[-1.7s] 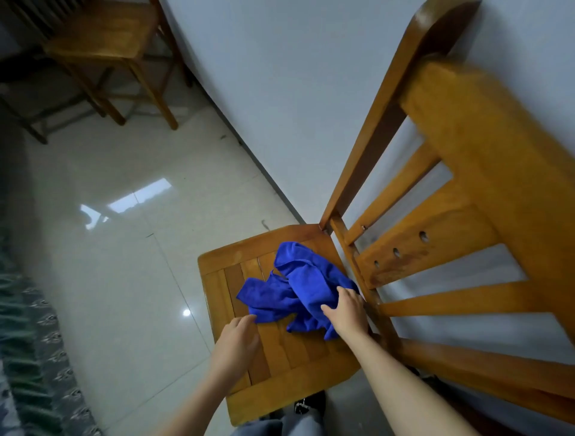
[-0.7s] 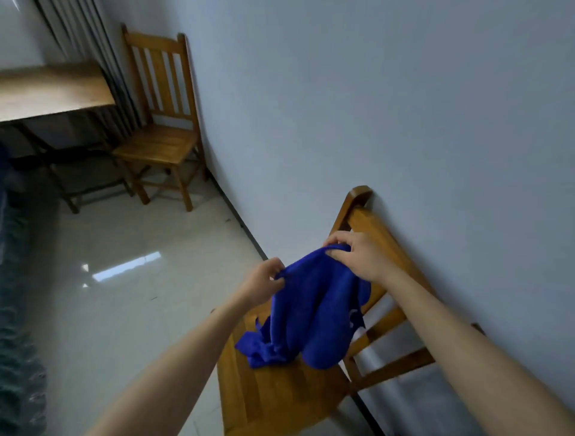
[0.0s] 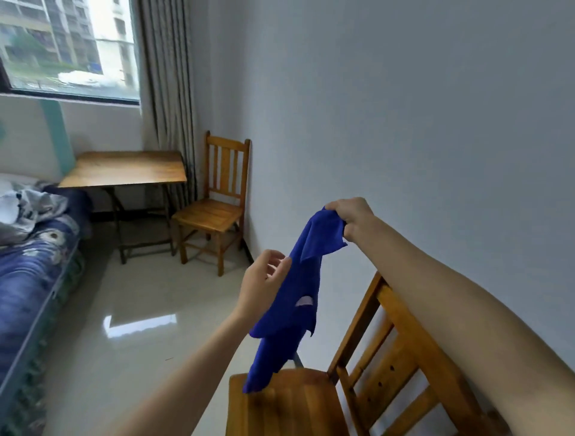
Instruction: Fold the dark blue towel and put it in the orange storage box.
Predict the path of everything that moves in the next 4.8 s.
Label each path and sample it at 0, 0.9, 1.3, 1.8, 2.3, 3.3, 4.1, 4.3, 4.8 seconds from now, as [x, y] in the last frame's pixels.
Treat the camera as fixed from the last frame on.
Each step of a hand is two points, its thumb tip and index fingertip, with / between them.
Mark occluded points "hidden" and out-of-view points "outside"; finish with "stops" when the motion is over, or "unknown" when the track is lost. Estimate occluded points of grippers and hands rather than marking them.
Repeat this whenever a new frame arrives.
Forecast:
dark blue towel: [295, 292] [280, 346] [301, 328] [302, 306] [281, 276] [295, 390] outside outside outside
left hand: [289, 260]/[288, 258] [304, 270]/[308, 273] [269, 310]/[271, 301] [236, 295]/[238, 293] [219, 207]/[219, 204] [220, 333]/[220, 329] [215, 429]/[220, 432] [221, 417]/[223, 418] [224, 410]/[224, 410]
right hand: [325, 214]/[324, 212] [312, 282]/[304, 266] [331, 240]/[320, 239] [351, 237]/[343, 237] [359, 219]/[361, 214] [376, 324]/[377, 320] [344, 415]/[345, 419] [335, 401]/[336, 403] [318, 387]/[319, 389]

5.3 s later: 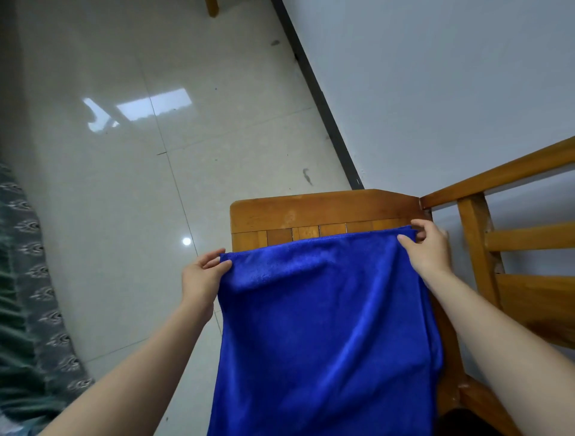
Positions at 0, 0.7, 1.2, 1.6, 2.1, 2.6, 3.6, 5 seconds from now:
dark blue towel: [325, 334] [309, 306] hidden [350, 365] [332, 352] [326, 330] [318, 306] [326, 334]
left hand: [229, 262]/[226, 249] [137, 230]/[128, 236] unknown
right hand: [402, 233]/[411, 220] [479, 211]/[501, 201] unknown

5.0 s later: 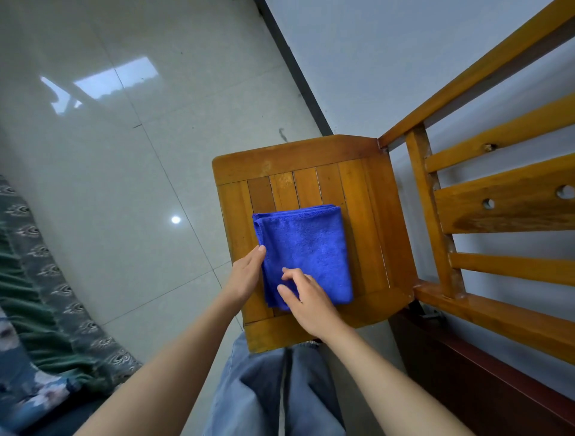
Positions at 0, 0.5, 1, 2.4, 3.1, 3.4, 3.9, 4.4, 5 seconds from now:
dark blue towel: [304, 253] [304, 258] [304, 258] [342, 337] hidden hidden hidden hidden hidden
left hand: [266, 243]/[279, 250] [298, 246]/[282, 218] [296, 262]/[279, 228] [299, 359]/[309, 334] unknown
right hand: [280, 282]/[280, 272] [305, 239]/[320, 211] [322, 264]/[332, 229] [378, 337]/[378, 347] unknown

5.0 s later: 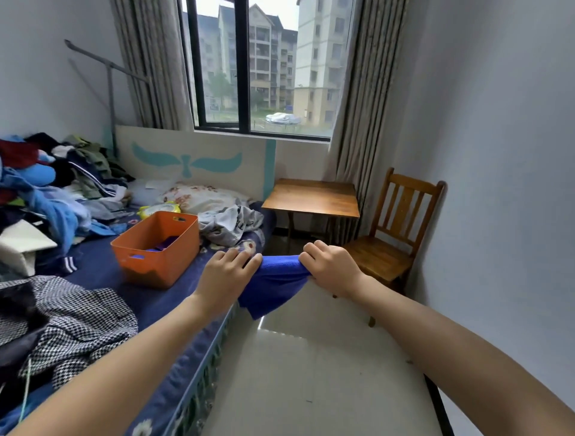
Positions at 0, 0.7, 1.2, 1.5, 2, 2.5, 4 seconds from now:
dark blue towel: [272, 282] [222, 236] [237, 216] [242, 200] [226, 207] [184, 194] [174, 241]
left hand: [248, 265]/[256, 253] [205, 233]/[208, 225] [223, 211]/[226, 207] [229, 197]/[231, 192] [215, 206]/[215, 200] [175, 192]/[173, 193] [184, 246]/[177, 247]
right hand: [310, 260]/[308, 263] [244, 224]/[242, 221] [257, 213]/[252, 205] [255, 198]/[252, 192] [239, 207]/[234, 200] [198, 187]/[193, 188] [191, 234]/[189, 237]

